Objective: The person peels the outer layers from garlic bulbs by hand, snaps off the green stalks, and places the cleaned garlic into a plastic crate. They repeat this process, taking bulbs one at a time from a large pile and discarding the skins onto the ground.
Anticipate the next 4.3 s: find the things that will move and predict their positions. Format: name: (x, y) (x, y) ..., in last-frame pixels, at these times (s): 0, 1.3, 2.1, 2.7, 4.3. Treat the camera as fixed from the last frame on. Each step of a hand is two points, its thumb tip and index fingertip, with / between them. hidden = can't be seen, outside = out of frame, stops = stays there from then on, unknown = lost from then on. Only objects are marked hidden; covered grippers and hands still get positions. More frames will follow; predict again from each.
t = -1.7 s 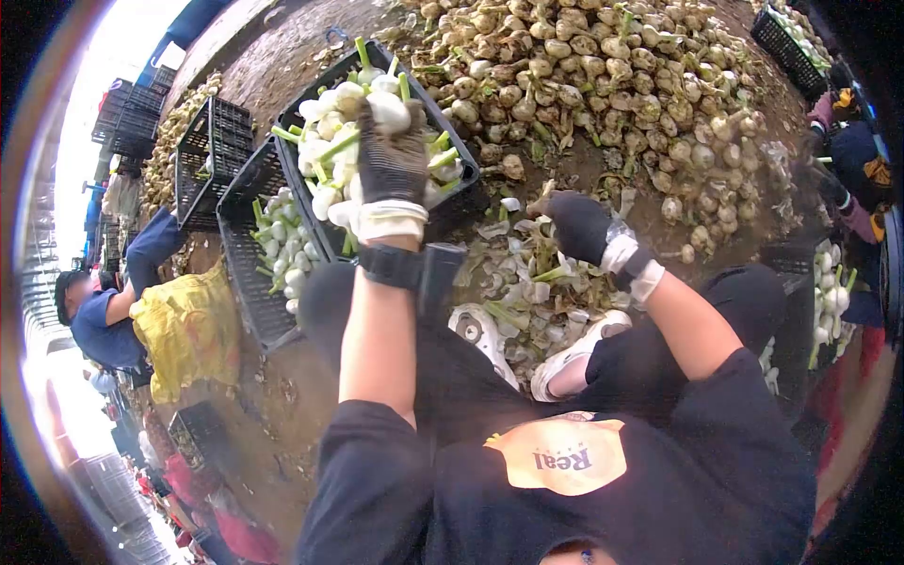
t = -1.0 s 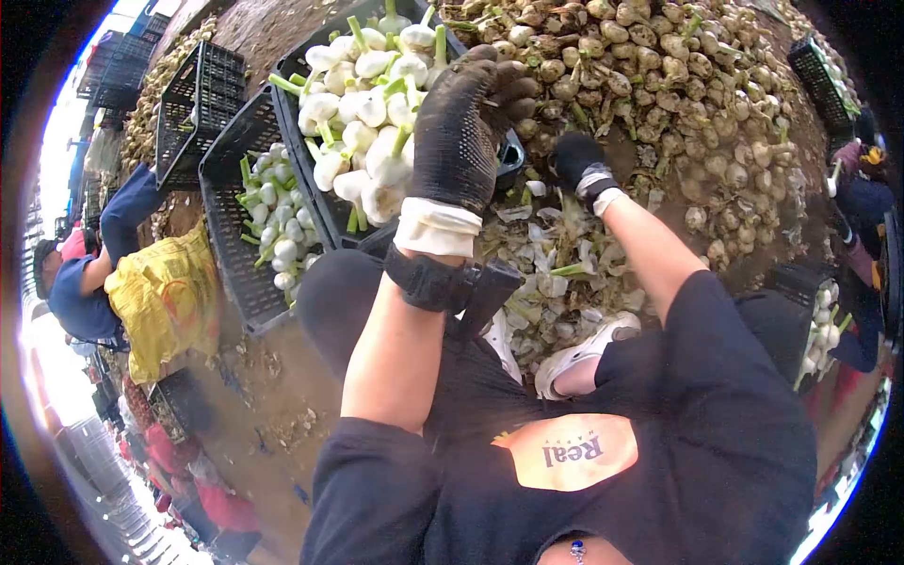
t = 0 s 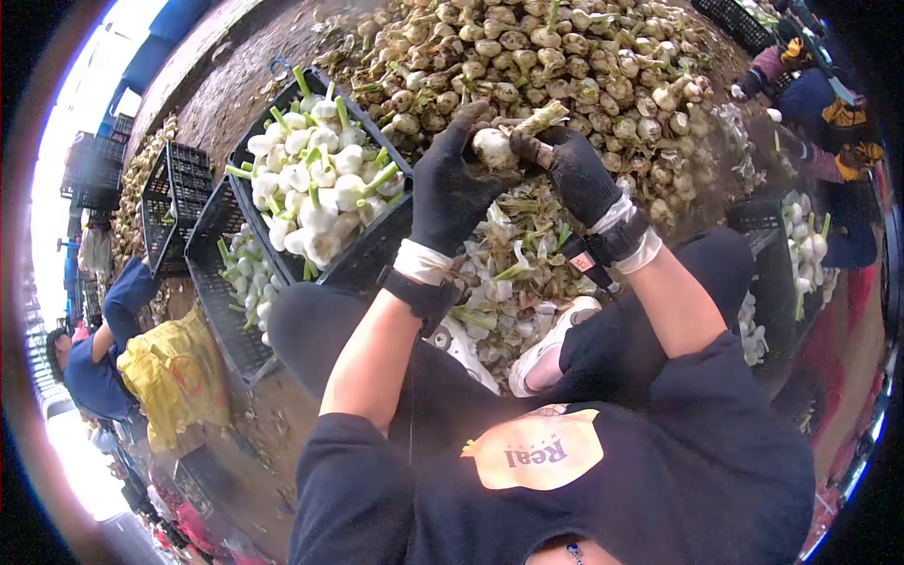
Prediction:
garlic bulb with short green stalk: (497, 145) (483, 142) (522, 187) (492, 176) (249, 191)
left hand: (512, 169)/(476, 107) (500, 146)/(498, 142) (526, 214)/(509, 152) (491, 198)/(468, 111) (247, 187)/(236, 181)
right hand: (508, 142)/(498, 135) (528, 146)/(517, 131) (542, 136)/(534, 127) (510, 165)/(508, 149) (502, 201)/(498, 187)

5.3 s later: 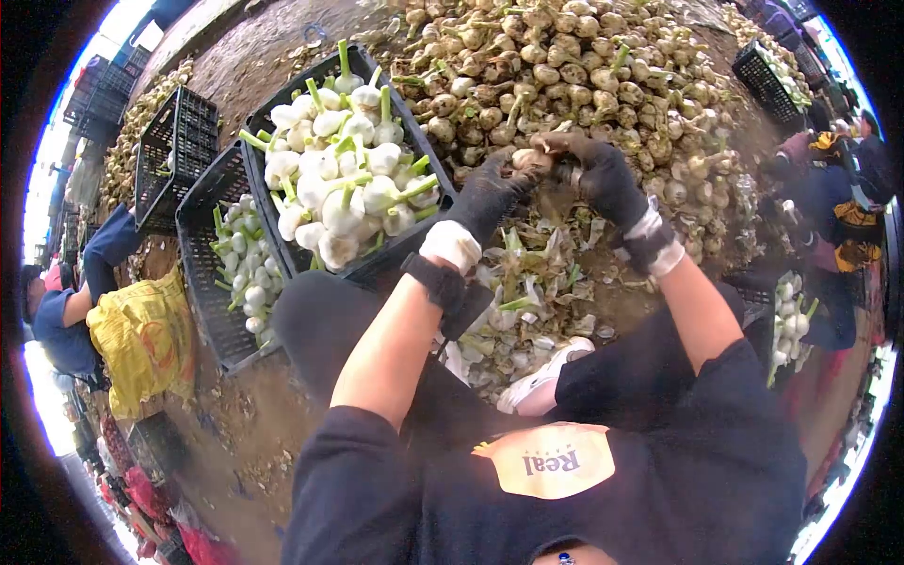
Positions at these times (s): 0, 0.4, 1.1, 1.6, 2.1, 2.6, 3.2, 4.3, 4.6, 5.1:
garlic bulb with slender stalk: (528, 161) (586, 191) (609, 204) (605, 199) (592, 221) (592, 232) (586, 237) (563, 220) (590, 234) (586, 247)
left hand: (519, 185)/(521, 153) (591, 212)/(591, 159) (625, 223)/(620, 172) (627, 237)/(596, 168) (602, 242)/(594, 191) (605, 254)/(595, 205) (592, 255)/(582, 207) (557, 204)/(567, 213) (591, 253)/(591, 227) (592, 278)/(607, 257)
right hand: (549, 156)/(542, 132) (599, 198)/(586, 173) (631, 203)/(638, 184) (631, 203)/(610, 189) (618, 208)/(592, 190) (608, 216)/(589, 196) (603, 224)/(584, 213) (584, 243)/(595, 200) (603, 269)/(611, 195) (617, 267)/(576, 223)

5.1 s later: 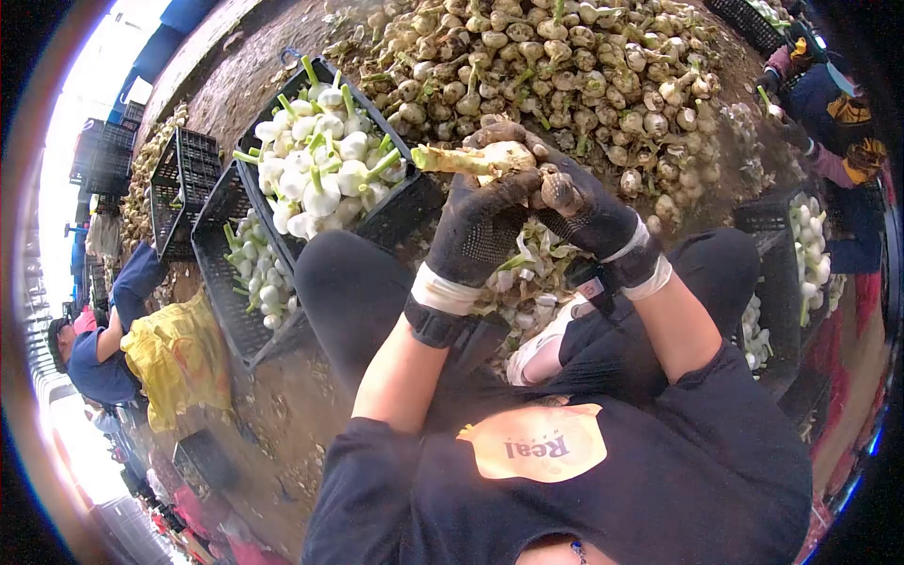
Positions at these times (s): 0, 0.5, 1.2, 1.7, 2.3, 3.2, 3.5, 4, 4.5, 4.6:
garlic bulb with slender stalk: (506, 161) (504, 168) (500, 174) (518, 152) (522, 149) (504, 159) (499, 160) (504, 160) (492, 156) (484, 152)
left hand: (527, 195)/(533, 167) (504, 165)/(516, 139) (529, 189)/(512, 141) (540, 187)/(506, 119) (537, 172)/(507, 127) (541, 189)/(488, 121) (526, 181)/(489, 120) (526, 175)/(491, 121) (520, 172)/(482, 118) (509, 167)/(473, 117)
right hand: (533, 168)/(494, 144) (537, 202)/(484, 135) (549, 178)/(525, 107) (541, 148)/(526, 135) (545, 144)/(531, 130) (499, 193)/(506, 129) (505, 183)/(502, 132) (507, 182)/(508, 123) (523, 155)/(516, 124) (531, 148)/(525, 123)

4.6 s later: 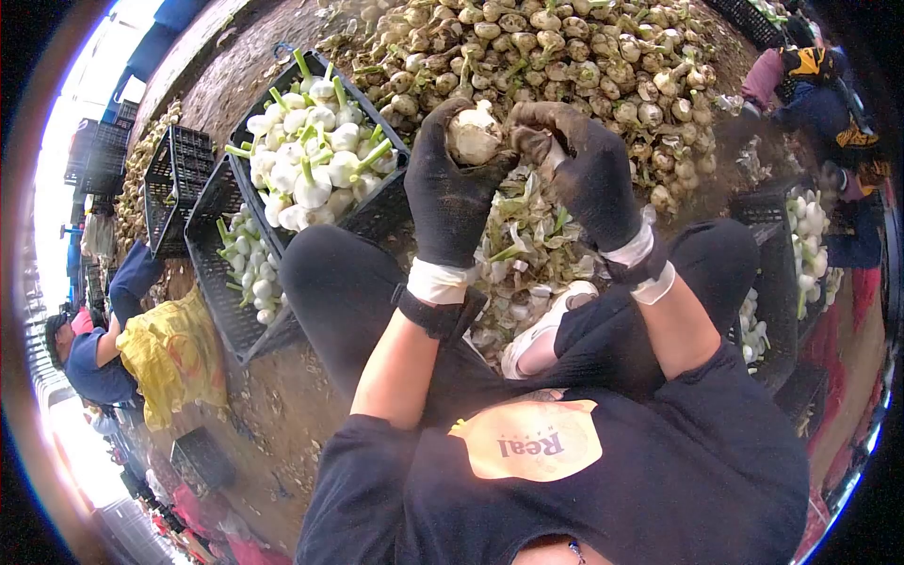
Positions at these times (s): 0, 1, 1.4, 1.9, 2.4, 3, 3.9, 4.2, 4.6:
garlic bulb with slender stalk: (475, 137) (490, 141) (442, 145) (479, 163) (490, 154) (488, 163) (483, 159) (470, 154) (419, 144)
left hand: (500, 153)/(462, 102) (517, 172)/(478, 103) (446, 184)/(431, 113) (493, 179)/(481, 119) (503, 166)/(485, 127) (501, 171)/(472, 127) (494, 167)/(471, 112) (484, 158)/(473, 114) (412, 141)/(413, 113)
right hand: (522, 133)/(516, 108) (573, 116)/(585, 114) (563, 101)/(545, 79) (506, 165)/(500, 147) (511, 161)/(511, 145) (512, 156)/(503, 138) (517, 124)/(520, 126) (498, 157)/(487, 155) (539, 139)/(522, 127)

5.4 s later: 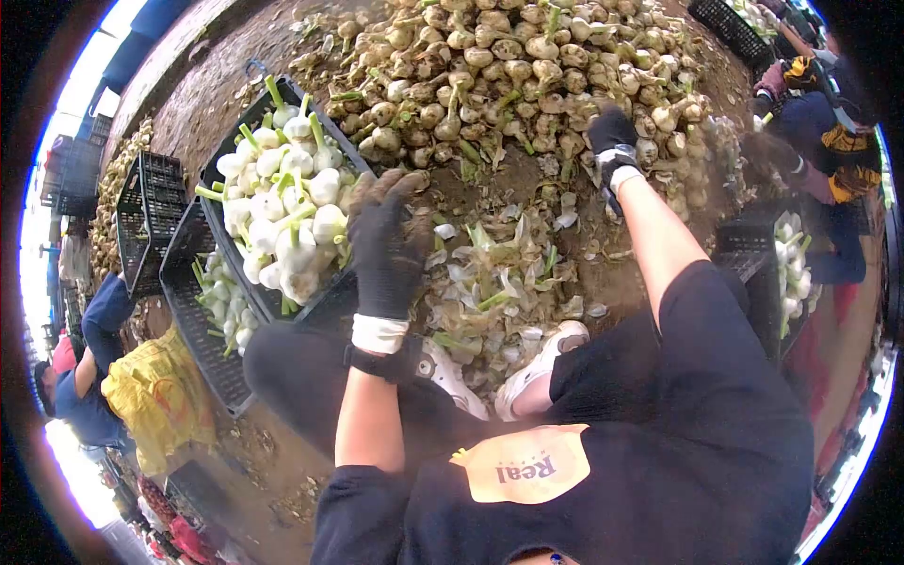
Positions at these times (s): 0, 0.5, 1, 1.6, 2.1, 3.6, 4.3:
garlic bulb with thick green stalk: hidden (511, 182) (527, 200) (529, 212) (494, 217) (513, 228) (512, 220)
left hand: (413, 213)/(407, 175) (530, 205)/(495, 150) (517, 199)/(496, 154) (543, 227)/(506, 161) (461, 196)/(501, 195) (533, 261)/(487, 181) (538, 256)/(471, 165)
right hand: (579, 112)/(591, 107) (528, 173)/(520, 168) (556, 201)/(537, 187) (550, 204)/(529, 193) (527, 211)/(530, 192) (530, 213)/(513, 188) (540, 208)/(519, 187)

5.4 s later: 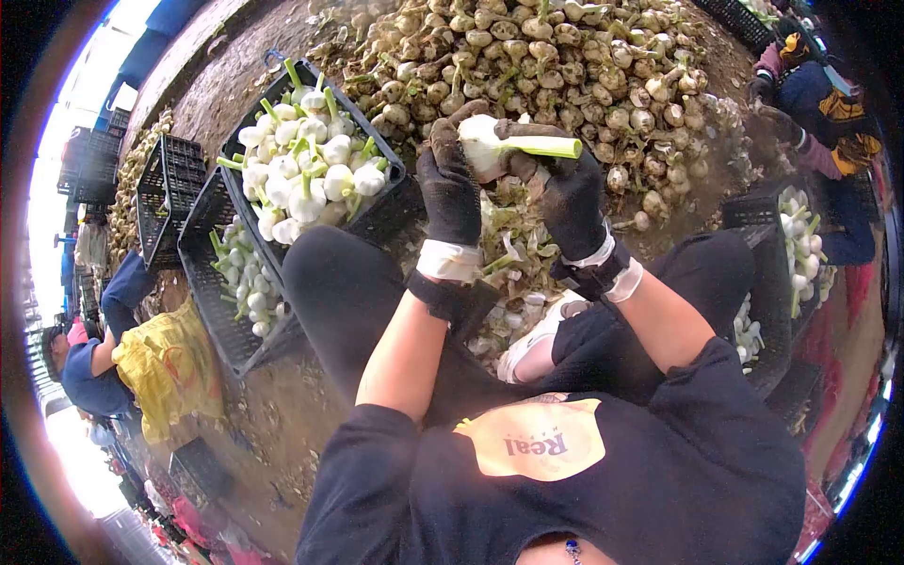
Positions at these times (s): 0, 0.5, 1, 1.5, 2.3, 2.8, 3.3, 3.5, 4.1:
garlic bulb with thick green stalk: (483, 145) (508, 125) (518, 117) (466, 152) (510, 122) (499, 126) (504, 128) (503, 139) (506, 115)
left hand: (436, 122)/(468, 109) (473, 133)/(468, 132) (488, 149)/(480, 118) (432, 129)/(454, 109) (450, 138)/(446, 131) (472, 149)/(463, 140) (474, 138)/(463, 115) (484, 130)/(478, 113) (470, 129)/(460, 122)
right hand: (504, 153)/(507, 136) (537, 141)/(531, 119) (555, 124)/(544, 104) (487, 173)/(492, 155) (539, 133)/(542, 114) (529, 156)/(519, 126) (534, 139)/(538, 126) (499, 164)/(509, 132) (540, 142)/(534, 120)

